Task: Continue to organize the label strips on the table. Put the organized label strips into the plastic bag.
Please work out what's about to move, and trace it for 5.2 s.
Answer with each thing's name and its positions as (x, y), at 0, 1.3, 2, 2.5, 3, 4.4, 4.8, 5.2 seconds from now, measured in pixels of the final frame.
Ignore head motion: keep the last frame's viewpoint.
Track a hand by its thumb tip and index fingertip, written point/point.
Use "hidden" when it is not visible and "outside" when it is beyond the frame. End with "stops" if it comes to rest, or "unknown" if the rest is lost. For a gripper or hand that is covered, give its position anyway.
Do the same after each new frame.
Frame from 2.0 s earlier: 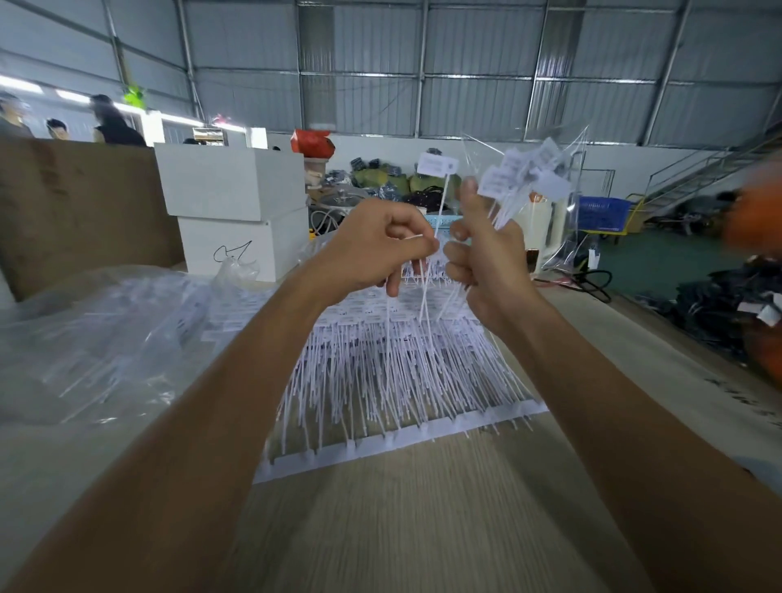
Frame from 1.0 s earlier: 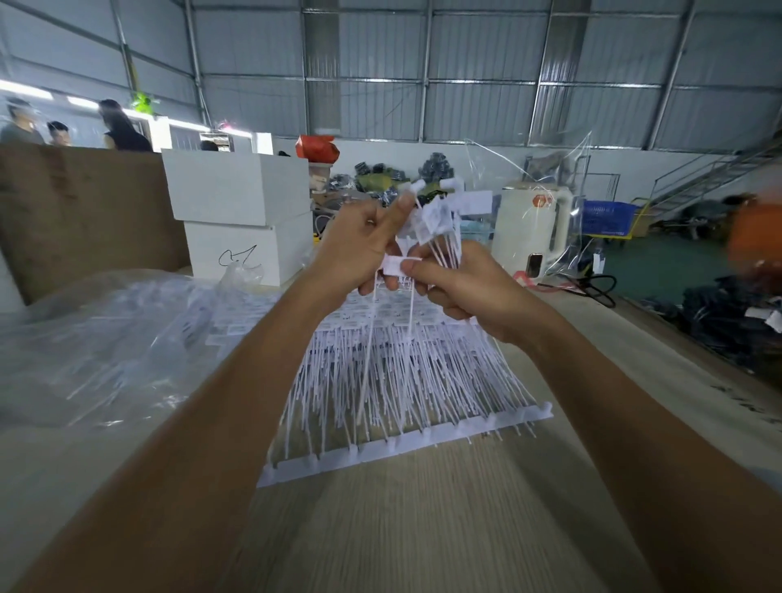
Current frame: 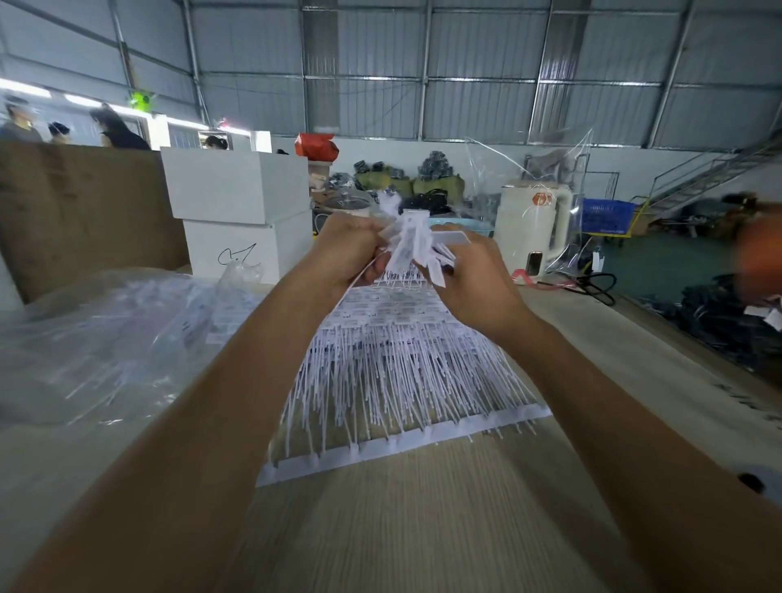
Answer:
bunch of white label ties: (413, 241) (492, 185) (425, 203) (392, 225) (278, 210) (107, 330) hidden hidden
clear plastic bag: (116, 346) (116, 346) (116, 346) (116, 346) (116, 346) (25, 306) (2, 281) (5, 309)
left hand: (385, 244)/(402, 251) (422, 219)/(418, 226) (435, 213)/(468, 232) (423, 233)/(459, 241) (297, 215)/(308, 215) (102, 356)/(102, 365) unknown
right hand: (427, 257)/(422, 267) (442, 208)/(441, 217) (428, 230)/(428, 233) (420, 247)/(422, 240) (384, 319)/(379, 299) (154, 286)/(153, 286) (160, 321)/(157, 297) (328, 356)/(320, 334)

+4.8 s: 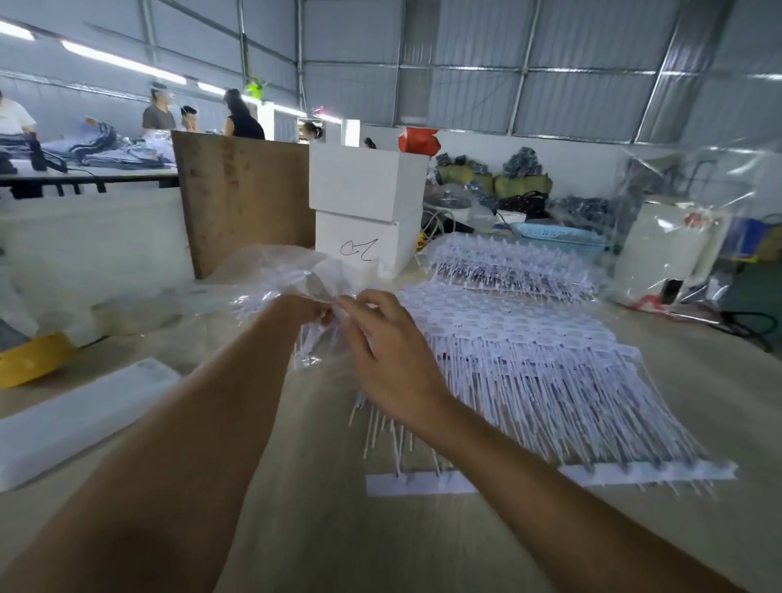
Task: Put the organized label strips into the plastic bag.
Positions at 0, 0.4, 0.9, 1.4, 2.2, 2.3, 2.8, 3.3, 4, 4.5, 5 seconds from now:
clear plastic bag: (275, 284) (336, 326) stops
strip of joined white label ties: (568, 476) (568, 476) (528, 472) (549, 449) (610, 292) (609, 276) (655, 199) (602, 218) (605, 277) (635, 268) (634, 256)
right hand: (348, 321)/(339, 296) (484, 374)/(474, 350) (569, 472)/(554, 458) (599, 455)/(584, 444) (701, 382)/(693, 366) (698, 381)/(688, 341) (737, 367)/(723, 373) outside (685, 262)/(671, 263) (671, 266)/(669, 285) (674, 257)/(656, 267)

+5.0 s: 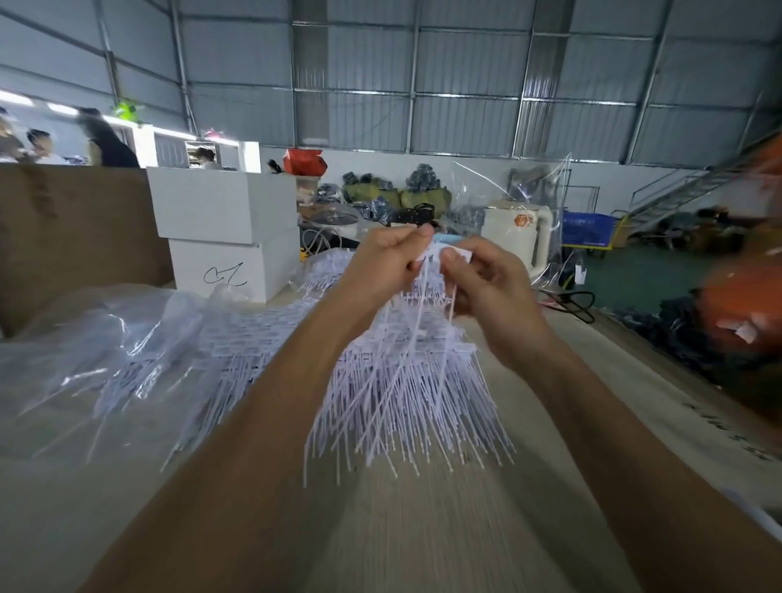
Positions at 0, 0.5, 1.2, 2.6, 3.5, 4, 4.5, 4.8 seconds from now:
strip of joined white label ties: (434, 254) (446, 264) (426, 269) (429, 263) (422, 289) (438, 273) (413, 271) (413, 273)
bunch of white label ties: hidden (477, 245) hidden (477, 252) (472, 261) (503, 258) (463, 272) (468, 265)
left hand: (430, 229)/(433, 263) (442, 270)/(463, 266) (429, 268)/(436, 273) (422, 252)/(423, 240) (429, 293)/(427, 290) (428, 271)/(425, 286) (422, 263)/(419, 283) (406, 268)/(401, 288)
right hand: (447, 252)/(438, 262) (483, 242)/(465, 247) (442, 269)/(441, 276) (462, 250)/(455, 221) (439, 260)/(441, 264) (490, 238)/(482, 254) (436, 274)/(438, 277) (427, 278)/(431, 277)

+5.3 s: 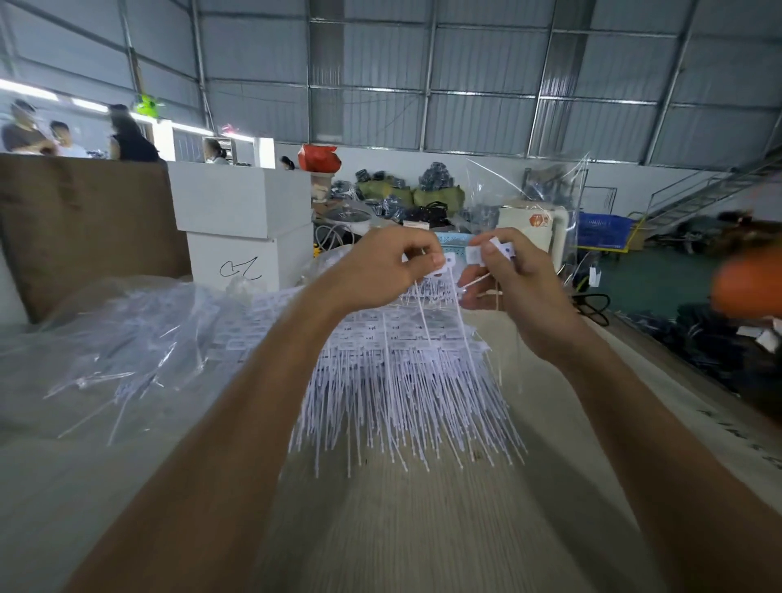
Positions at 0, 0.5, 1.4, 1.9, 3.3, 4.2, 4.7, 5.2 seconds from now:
strip of joined white label ties: (440, 263) (433, 272) (428, 277) (430, 275) (435, 263) (430, 264) (435, 271) (435, 285)
bunch of white label ties: (491, 253) (473, 260) (486, 247) (477, 243) (477, 254) (506, 248) (501, 241) (501, 253)
left hand: (440, 257)/(437, 274) (443, 261)/(430, 274) (437, 264)/(424, 279) (424, 263)/(426, 277) (437, 250)/(420, 280) (423, 264)/(421, 282) (429, 272)/(435, 273) (436, 288)/(430, 287)
right hand: (483, 243)/(470, 246) (455, 269)/(459, 242) (468, 255)/(464, 256) (471, 254)/(470, 207) (476, 272)/(459, 260) (475, 256)/(464, 292) (457, 260)/(453, 284) (440, 292)/(443, 296)

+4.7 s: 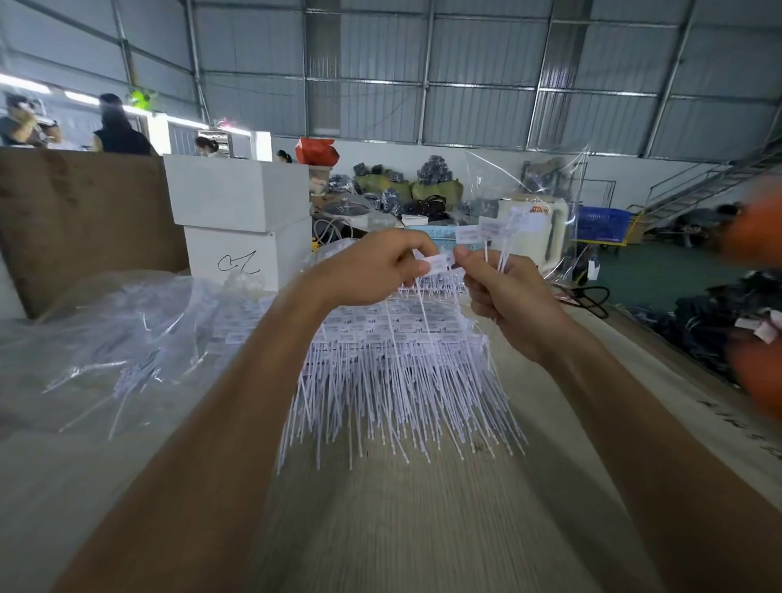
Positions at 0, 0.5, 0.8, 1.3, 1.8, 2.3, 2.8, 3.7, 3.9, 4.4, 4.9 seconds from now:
strip of joined white label ties: (435, 263) (435, 277) (410, 283) (416, 257) (416, 262) (424, 272) (426, 274) (406, 282) (433, 279) (423, 256) (424, 283)
bunch of white label ties: (501, 232) (502, 245) (479, 252) (456, 250) (467, 252) (486, 240) (496, 244) (547, 209) (517, 219) (486, 237) (486, 235)
left hand: (429, 264)/(435, 265) (436, 280)/(430, 280) (432, 264)/(422, 286) (434, 266)/(434, 263) (432, 241)/(431, 246) (415, 280)/(431, 253) (426, 283)/(423, 273) (432, 279)/(430, 271) (459, 255)/(453, 254) (444, 225)/(442, 233) (431, 305)/(443, 259)
right hand: (457, 252)/(453, 277) (441, 284)/(444, 289) (432, 285)/(434, 280) (438, 269)/(444, 277) (424, 286)/(430, 293) (439, 261)/(435, 284) (447, 251)/(459, 286) (500, 226)/(489, 247) (464, 237)/(459, 273) (447, 249)/(452, 298) (437, 250)/(463, 281)

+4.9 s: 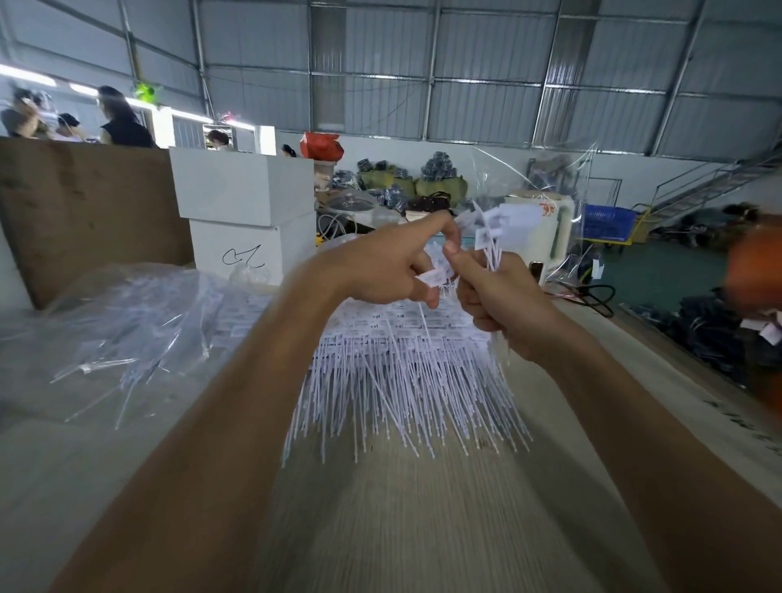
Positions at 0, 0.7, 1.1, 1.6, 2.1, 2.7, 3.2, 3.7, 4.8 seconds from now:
strip of joined white label ties: (431, 278) (440, 258) (435, 254) (441, 251) (439, 257) (438, 272) (440, 260) (431, 256) (430, 249)
bunch of white label ties: (495, 230) (535, 209) (528, 205) (521, 212) (484, 242) (473, 235) (505, 217) (511, 219) (486, 234)
left hand: (438, 300)/(451, 254) (449, 263)/(444, 257) (450, 261)/(448, 243) (433, 249)/(429, 255) (449, 262)/(446, 250) (436, 288)/(435, 243) (439, 267)/(430, 263) (434, 256)/(423, 254) (447, 259)/(442, 253)
right hand: (445, 245)/(471, 277) (461, 234)/(469, 248) (457, 235)/(463, 253) (480, 211)/(466, 257) (468, 253)/(458, 294) (446, 237)/(447, 294) (450, 248)/(444, 271) (446, 258)/(441, 246) (476, 239)/(478, 278)

